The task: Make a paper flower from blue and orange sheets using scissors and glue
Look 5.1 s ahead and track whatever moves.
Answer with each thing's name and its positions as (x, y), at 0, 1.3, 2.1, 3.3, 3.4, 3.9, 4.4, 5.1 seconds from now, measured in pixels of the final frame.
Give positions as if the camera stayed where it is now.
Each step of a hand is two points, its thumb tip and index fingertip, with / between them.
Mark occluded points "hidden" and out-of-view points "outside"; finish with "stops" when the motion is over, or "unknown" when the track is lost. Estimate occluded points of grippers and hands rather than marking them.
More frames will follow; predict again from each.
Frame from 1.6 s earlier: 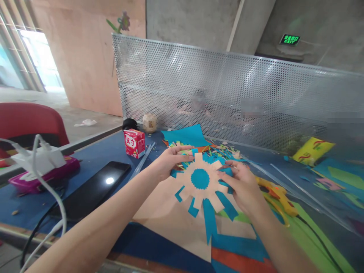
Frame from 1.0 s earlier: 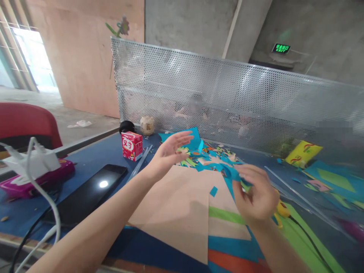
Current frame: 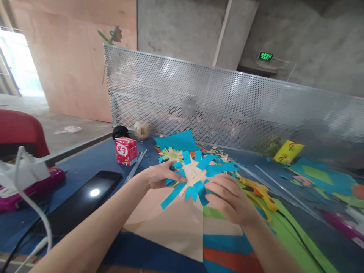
blue and pale orange paper flower: (193, 174) (198, 175) (193, 187) stops
left hand: (186, 182)/(189, 168) (182, 155)/(172, 143) (195, 173)/(197, 159) (196, 185)/(196, 169) (195, 184)/(195, 167) (194, 187)/(193, 166) (187, 159)/(206, 180) (180, 157)/(208, 179)
right hand: (215, 197)/(207, 200) (210, 190)/(204, 191) (200, 180)/(197, 176) (197, 185)/(190, 185) (196, 186)/(190, 184) (197, 187)/(192, 190) (209, 175)/(203, 171) (206, 176)/(203, 177)

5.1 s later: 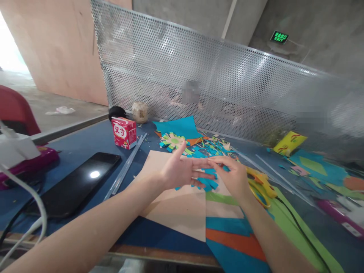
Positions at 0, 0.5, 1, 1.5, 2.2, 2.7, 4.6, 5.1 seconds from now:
blue and pale orange paper flower: (204, 179) (204, 179) (204, 179) (196, 170) (192, 138) (195, 144) (187, 133) (186, 135)
yellow hot glue gun: (262, 180) (262, 180) (262, 180) (262, 180) (262, 180) (262, 180) (279, 152) (241, 149)
left hand: (184, 140)/(215, 164) (170, 131)/(182, 138) (187, 159)/(183, 158) (187, 165)/(183, 159) (182, 142)/(182, 139) (181, 146)/(183, 143) (180, 145)/(177, 143) (182, 145)/(179, 144)
right hand: (212, 162)/(208, 163) (266, 143)/(259, 153) unknown

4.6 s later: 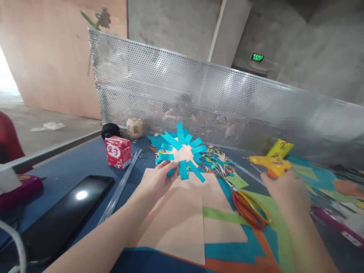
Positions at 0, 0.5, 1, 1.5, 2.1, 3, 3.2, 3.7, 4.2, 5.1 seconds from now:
blue and pale orange paper flower: (183, 154) (184, 155) (187, 158) (186, 158) (185, 157) (183, 156) (182, 154) (185, 154) (201, 171) (206, 172)
yellow hot glue gun: (271, 165) (234, 164) (233, 165) (229, 166) (228, 164) (225, 165) (222, 164) (238, 177) hidden hidden
left hand: (176, 162)/(173, 161) (178, 163)/(175, 161) (182, 164)/(180, 163) (181, 164)/(178, 163) (180, 164)/(178, 162) (178, 163)/(176, 161) (176, 162)/(174, 158) (177, 163)/(175, 158) (187, 172)/(184, 170) (182, 164)/(187, 142)
right hand: (264, 166)/(275, 169) (231, 172)/(239, 167) (231, 177)/(237, 164) (230, 175)/(235, 166) (231, 174)/(236, 166) (230, 174)/(234, 168) (228, 173)/(231, 167) (235, 172)/(241, 171) (216, 170)/(216, 150) (216, 175)/(222, 162)

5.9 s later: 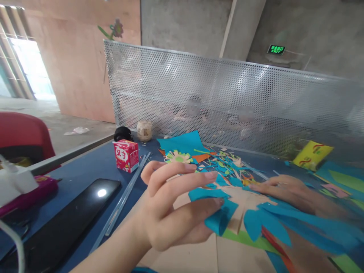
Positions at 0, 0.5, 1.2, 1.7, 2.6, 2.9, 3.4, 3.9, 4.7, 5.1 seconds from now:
blue and pale orange paper flower: (247, 203) (241, 198) (241, 197) (241, 195) (242, 190) (243, 185) (227, 184) (214, 189) stops
left hand: (217, 208)/(215, 201) (206, 203)/(217, 197) (213, 216)/(219, 192) (225, 222)/(218, 199) (213, 197)/(216, 191) (200, 183)/(212, 179) (189, 155)/(196, 151) (191, 158)/(189, 148) (193, 161)/(189, 154) (192, 164)/(189, 156)

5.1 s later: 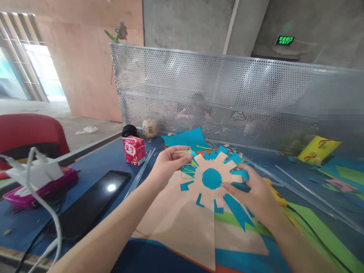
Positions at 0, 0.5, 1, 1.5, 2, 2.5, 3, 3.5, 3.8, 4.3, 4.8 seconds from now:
blue and pale orange paper flower: (212, 179) (212, 178) (210, 179) (210, 179) (211, 178) (211, 179) (216, 172) (216, 173) (213, 175) (211, 179) (232, 184)
left hand: (192, 156)/(190, 149) (191, 150)/(190, 149) (193, 154)/(189, 154) (192, 153)/(189, 154) (192, 154)/(190, 147) (192, 155)/(189, 147) (191, 153)/(191, 146) (189, 151)/(190, 142) (192, 153)/(191, 141) (196, 160)/(194, 147) (203, 185)/(212, 160)
right hand: (224, 180)/(231, 168) (224, 179)/(232, 169) (223, 181)/(230, 172) (222, 181)/(229, 171) (223, 180)/(231, 170) (224, 180)/(232, 170) (230, 178)/(238, 174) (230, 177)/(237, 173) (228, 178)/(236, 170) (223, 180)/(231, 170) (251, 193)/(246, 183)

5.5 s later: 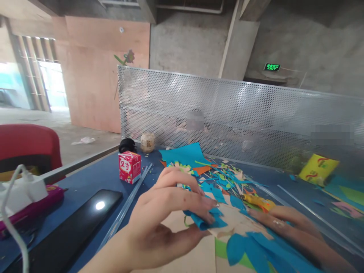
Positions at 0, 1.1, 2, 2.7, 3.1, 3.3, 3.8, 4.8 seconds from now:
blue and pale orange paper flower: (236, 221) (232, 217) (236, 203) (210, 209) (210, 209) (211, 208) (211, 208) (215, 199)
left hand: (208, 229)/(228, 207) (204, 216)/(198, 156) (195, 202)/(189, 151) (190, 175)/(186, 162) (190, 176)/(185, 162) (191, 176)/(185, 163) (191, 177)/(185, 164) (175, 163)/(173, 155)

